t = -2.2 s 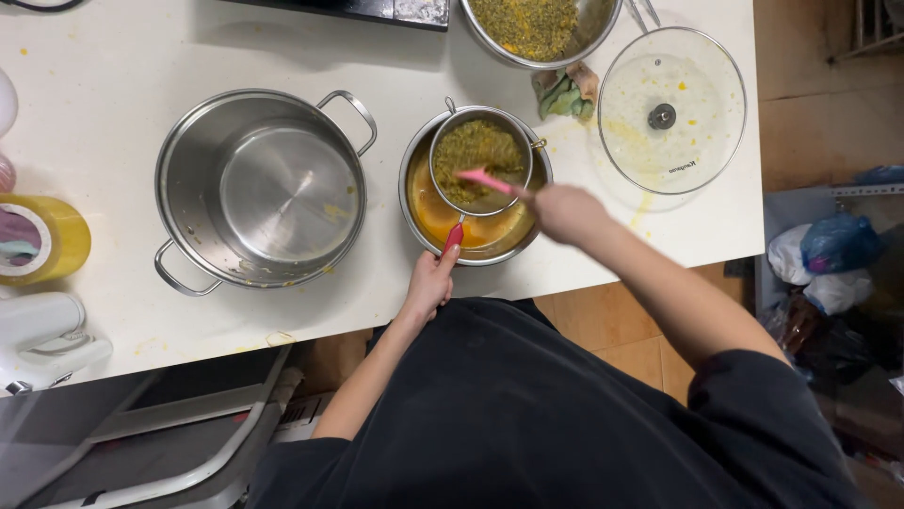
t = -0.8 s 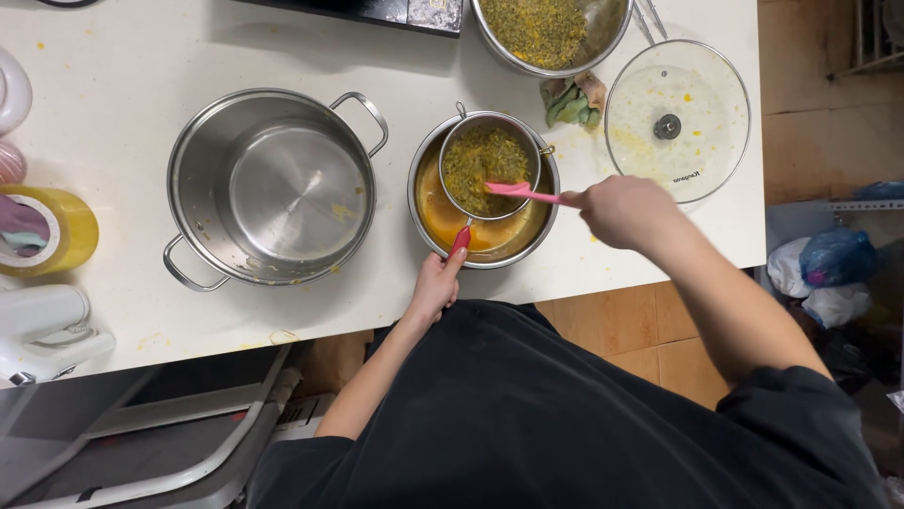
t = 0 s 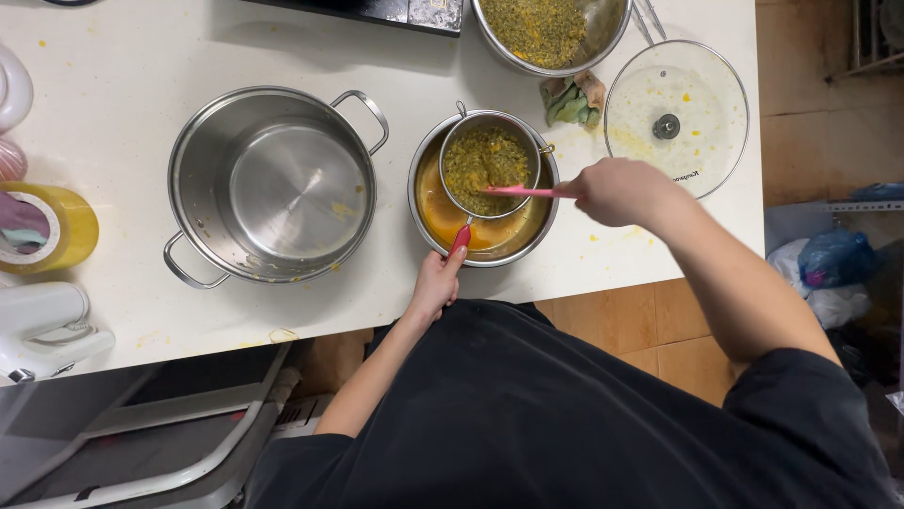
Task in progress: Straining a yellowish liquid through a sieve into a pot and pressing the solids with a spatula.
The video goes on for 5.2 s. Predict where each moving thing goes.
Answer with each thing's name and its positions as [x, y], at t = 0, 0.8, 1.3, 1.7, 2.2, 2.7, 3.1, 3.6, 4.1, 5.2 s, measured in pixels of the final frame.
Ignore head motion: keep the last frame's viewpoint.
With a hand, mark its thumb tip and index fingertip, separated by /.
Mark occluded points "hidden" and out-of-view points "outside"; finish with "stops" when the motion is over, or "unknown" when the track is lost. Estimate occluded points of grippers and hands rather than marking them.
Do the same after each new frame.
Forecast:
pink silicone spatula: [537, 192] [529, 181] [517, 183] [531, 179] [510, 192] [518, 200] [546, 188] [522, 156] [544, 143] [510, 189]
right hand: [584, 201]/[552, 193] [571, 185]/[571, 189] [556, 208]/[538, 199] [572, 221]/[556, 195] [530, 224]/[519, 205] [550, 231]/[543, 208] [597, 231]/[589, 209] [561, 175]/[542, 161] [589, 166]/[588, 163] [554, 224]/[532, 199]

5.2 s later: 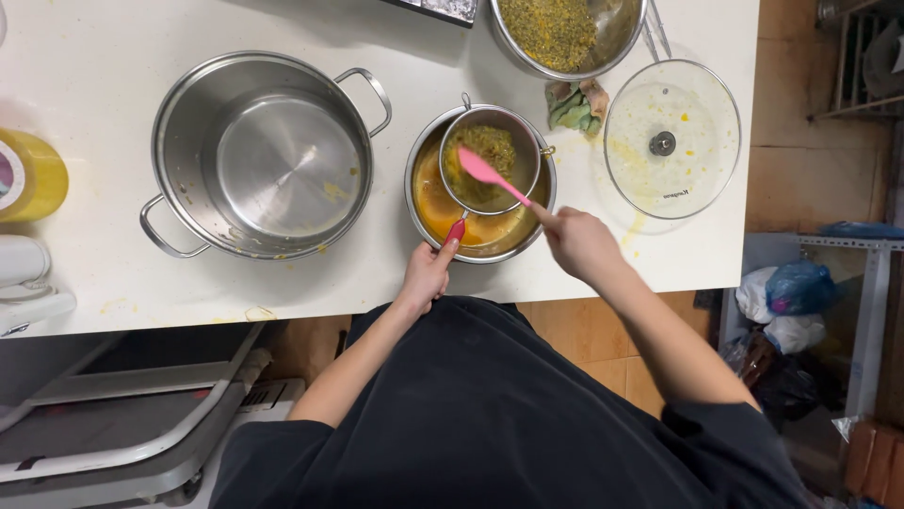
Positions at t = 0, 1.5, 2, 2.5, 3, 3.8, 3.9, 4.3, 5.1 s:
pink silicone spatula: [511, 189] [513, 190] [520, 178] [523, 163] [540, 153] [533, 177] [505, 181] [536, 164] [534, 162]
right hand: [551, 229]/[532, 202] [560, 225]/[538, 202] [553, 193]/[547, 185] [580, 204]/[547, 178] [581, 195]/[569, 173] [549, 222]/[548, 194] [536, 231]/[528, 203] [564, 219]/[556, 198] [573, 212]/[563, 188]

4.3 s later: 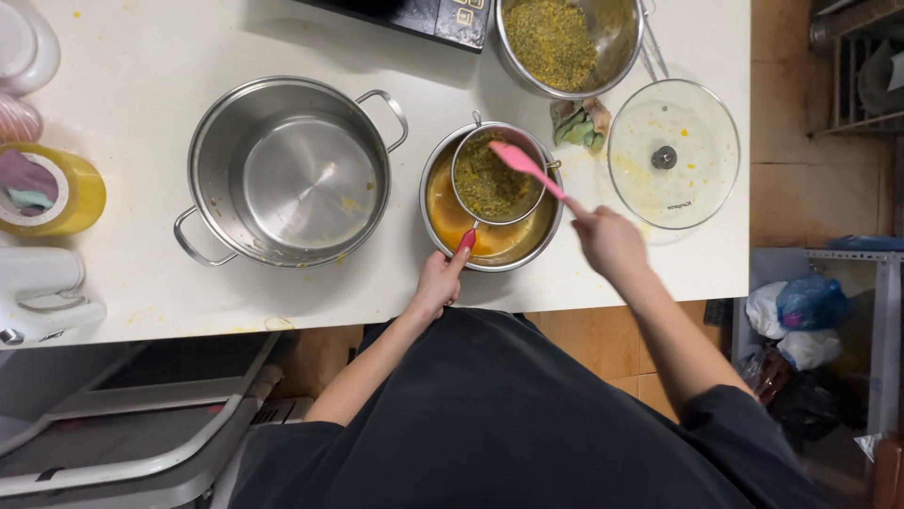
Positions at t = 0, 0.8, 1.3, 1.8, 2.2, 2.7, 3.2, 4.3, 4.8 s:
pink silicone spatula: [542, 177] [541, 175] [508, 175] [494, 156] [536, 168] [540, 160] [521, 203] [547, 183] [538, 180]
right hand: [572, 229]/[563, 209] [580, 221]/[570, 199] [553, 188]/[527, 181] [531, 179]/[514, 170] [591, 199]/[567, 185] [580, 207]/[568, 186] [561, 221]/[552, 223] [574, 191]/[585, 197] [566, 191]/[574, 197]

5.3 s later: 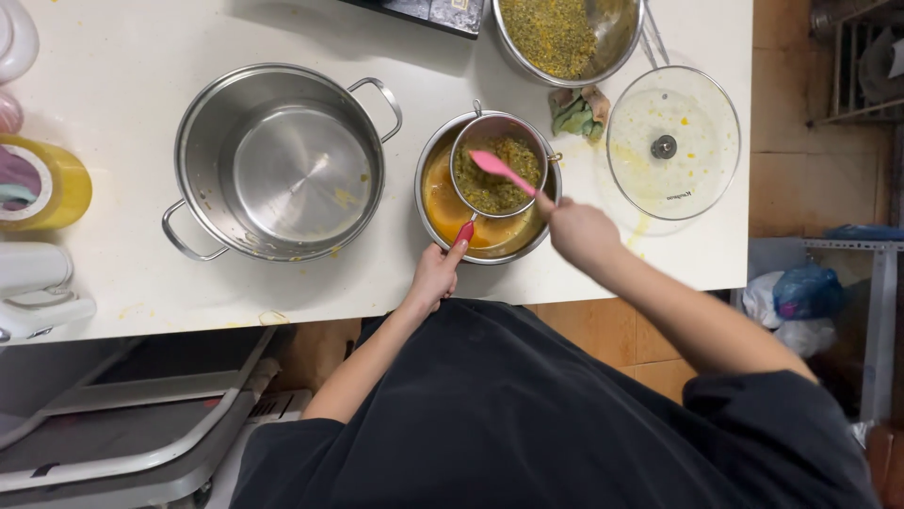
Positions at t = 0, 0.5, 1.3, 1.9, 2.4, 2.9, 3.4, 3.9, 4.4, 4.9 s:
pink silicone spatula: [516, 178] [520, 191] [519, 198] [542, 213] [539, 197] [549, 169] [538, 171] [511, 201] [552, 163] [513, 214]
right hand: [568, 219]/[541, 189] [561, 202]/[553, 199] [570, 221]/[542, 200] [563, 229]/[556, 219] [558, 229]/[554, 212] [594, 211]/[585, 189] [570, 189]/[569, 186] [562, 240]/[536, 216] [592, 199]/[592, 193] [537, 239]/[527, 237]

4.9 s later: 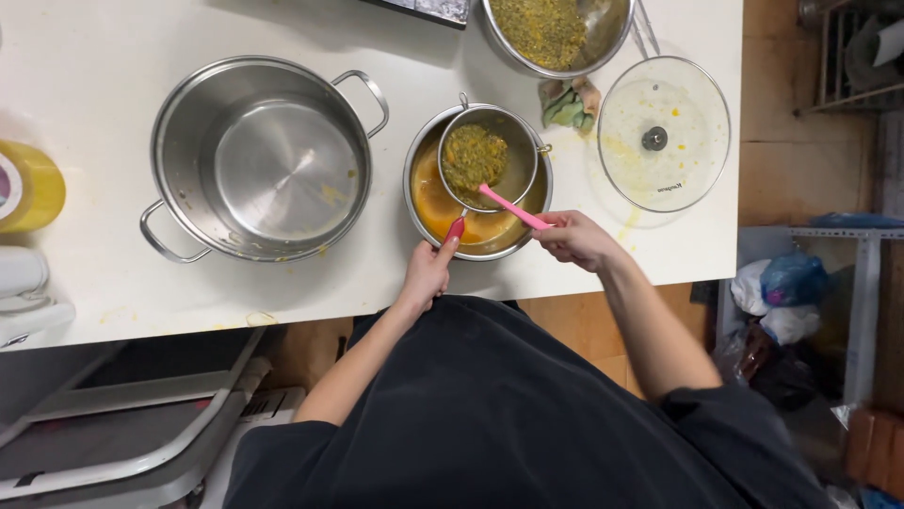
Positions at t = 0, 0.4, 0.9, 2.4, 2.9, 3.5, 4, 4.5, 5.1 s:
pink silicone spatula: [511, 208] [509, 201] [523, 181] [527, 183] [521, 171] [513, 171] [509, 185] [502, 181] [506, 192]
right hand: [535, 234]/[525, 231] [545, 221]/[529, 218] [548, 231]/[543, 197] [560, 214]/[545, 196] [553, 214]/[540, 195] [552, 206]/[539, 188] [532, 220]/[523, 202] stops

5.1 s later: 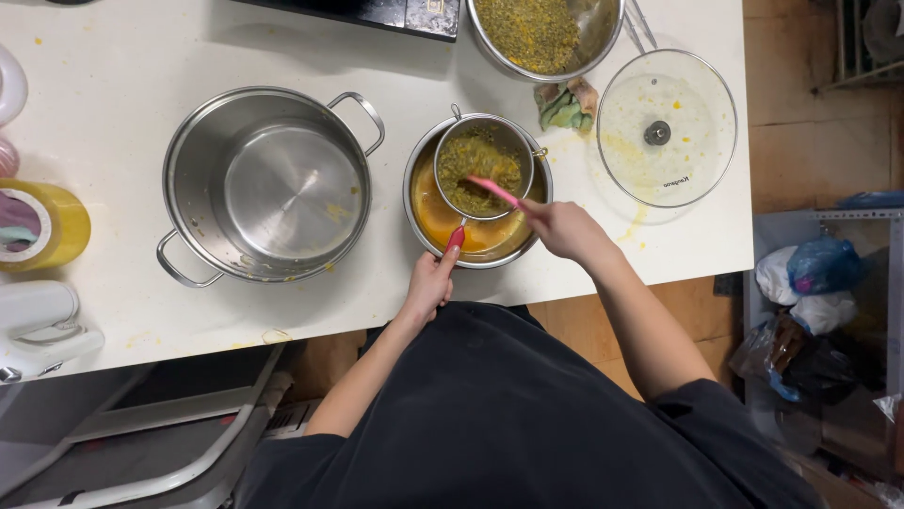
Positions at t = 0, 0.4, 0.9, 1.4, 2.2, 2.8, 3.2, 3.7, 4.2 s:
pink silicone spatula: [507, 197] [496, 199] [492, 198] [490, 202] [540, 153] [522, 194] [529, 184] [524, 202] [533, 176]
right hand: [530, 222]/[520, 202] [524, 232]/[512, 215] [522, 230]/[511, 212] [522, 233]/[508, 216] [601, 172]/[578, 152] [551, 215]/[544, 230] [566, 222]/[558, 205] [568, 227]/[560, 212] [561, 211]/[558, 198]

